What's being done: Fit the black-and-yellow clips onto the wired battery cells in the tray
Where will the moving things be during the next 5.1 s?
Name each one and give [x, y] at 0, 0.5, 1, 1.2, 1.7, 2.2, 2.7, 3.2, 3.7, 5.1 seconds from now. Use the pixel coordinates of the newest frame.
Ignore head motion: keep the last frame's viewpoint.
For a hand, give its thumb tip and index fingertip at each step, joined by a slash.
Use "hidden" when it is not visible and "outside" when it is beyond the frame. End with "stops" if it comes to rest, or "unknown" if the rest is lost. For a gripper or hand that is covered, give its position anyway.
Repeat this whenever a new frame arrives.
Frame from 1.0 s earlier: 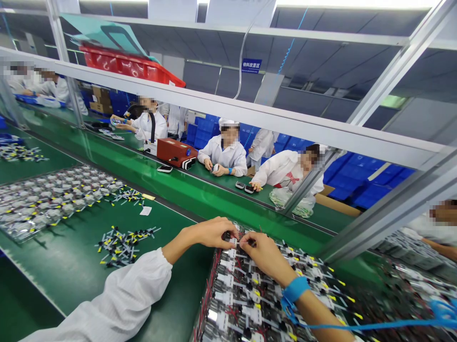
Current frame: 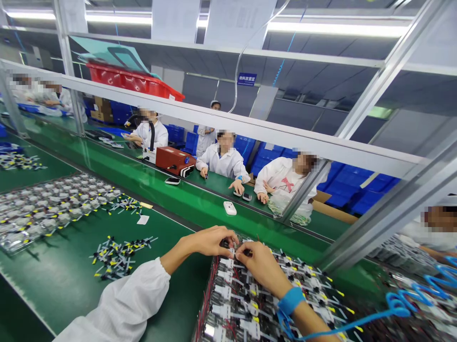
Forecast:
black-and-yellow clip: hidden hidden hidden [151, 242] [156, 245] [192, 235] [257, 237] [242, 239] [237, 241] [246, 242]
left hand: [233, 259]/[238, 247] [151, 242]/[156, 239] [144, 245]/[149, 245] [144, 241]/[151, 240] [149, 245]/[156, 246] [193, 230]/[193, 231] [234, 231]/[240, 233] [226, 239]/[237, 244] [234, 248]/[235, 240] [230, 242]/[235, 237]
right hand: [240, 254]/[235, 257] [268, 254]/[263, 254] [271, 250]/[265, 251] [273, 251]/[267, 252] [277, 250]/[270, 253] [262, 249]/[253, 249] [257, 238]/[253, 239] [250, 242]/[242, 242] [241, 242]/[237, 245] [258, 240]/[251, 238]

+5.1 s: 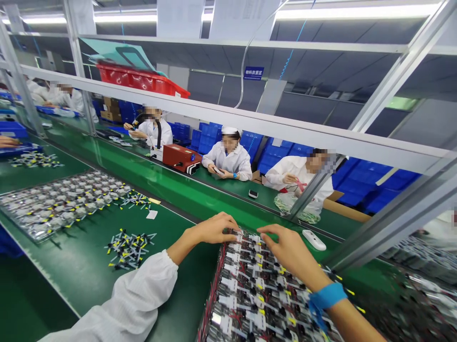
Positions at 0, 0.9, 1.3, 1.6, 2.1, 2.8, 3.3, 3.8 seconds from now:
black-and-yellow clip: hidden [142, 236] [200, 221] [252, 223] [253, 219] [251, 228] [244, 228] [244, 230]
left hand: [235, 238]/[240, 233] [142, 233]/[147, 234] [197, 218]/[198, 220] [251, 219]/[251, 223] [249, 216]/[252, 217] [233, 228]/[245, 231] [241, 232]/[246, 227] [241, 233]/[244, 229]
right hand: [263, 236]/[257, 234] [279, 242]/[278, 244] [252, 239]/[247, 231] [253, 220]/[252, 213] [255, 223]/[251, 222] [251, 223]/[253, 233] [247, 229]/[244, 230] [246, 230]/[245, 232]

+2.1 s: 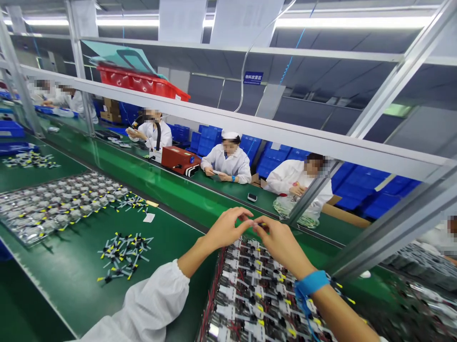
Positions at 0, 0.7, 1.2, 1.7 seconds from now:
black-and-yellow clip: [253, 223] [250, 233] [243, 232] [243, 234]
left hand: [249, 221]/[252, 221] [232, 233]/[244, 236] [241, 237]/[245, 231] [240, 238]/[244, 234]
right hand: [255, 228]/[251, 227] [251, 227]/[252, 238] [246, 234]/[244, 235] [246, 235]/[244, 237]

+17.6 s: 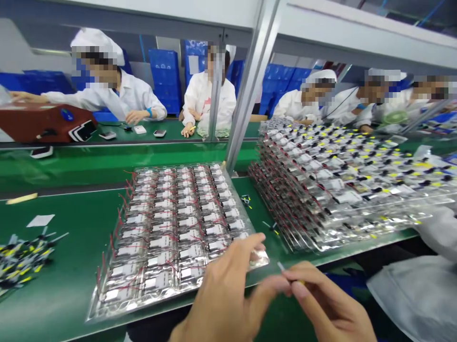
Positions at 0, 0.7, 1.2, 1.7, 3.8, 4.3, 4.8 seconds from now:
black-and-yellow clip: hidden [273, 251] [264, 249] [261, 250] hidden hidden hidden
black-and-yellow clip: hidden hidden hidden hidden hidden [3, 264] [243, 259]
left hand: [270, 274]/[270, 252] [258, 263]/[257, 261] [259, 264]/[256, 254] [260, 264]/[253, 258] outside [4, 268]/[10, 261] [233, 257]/[242, 251]

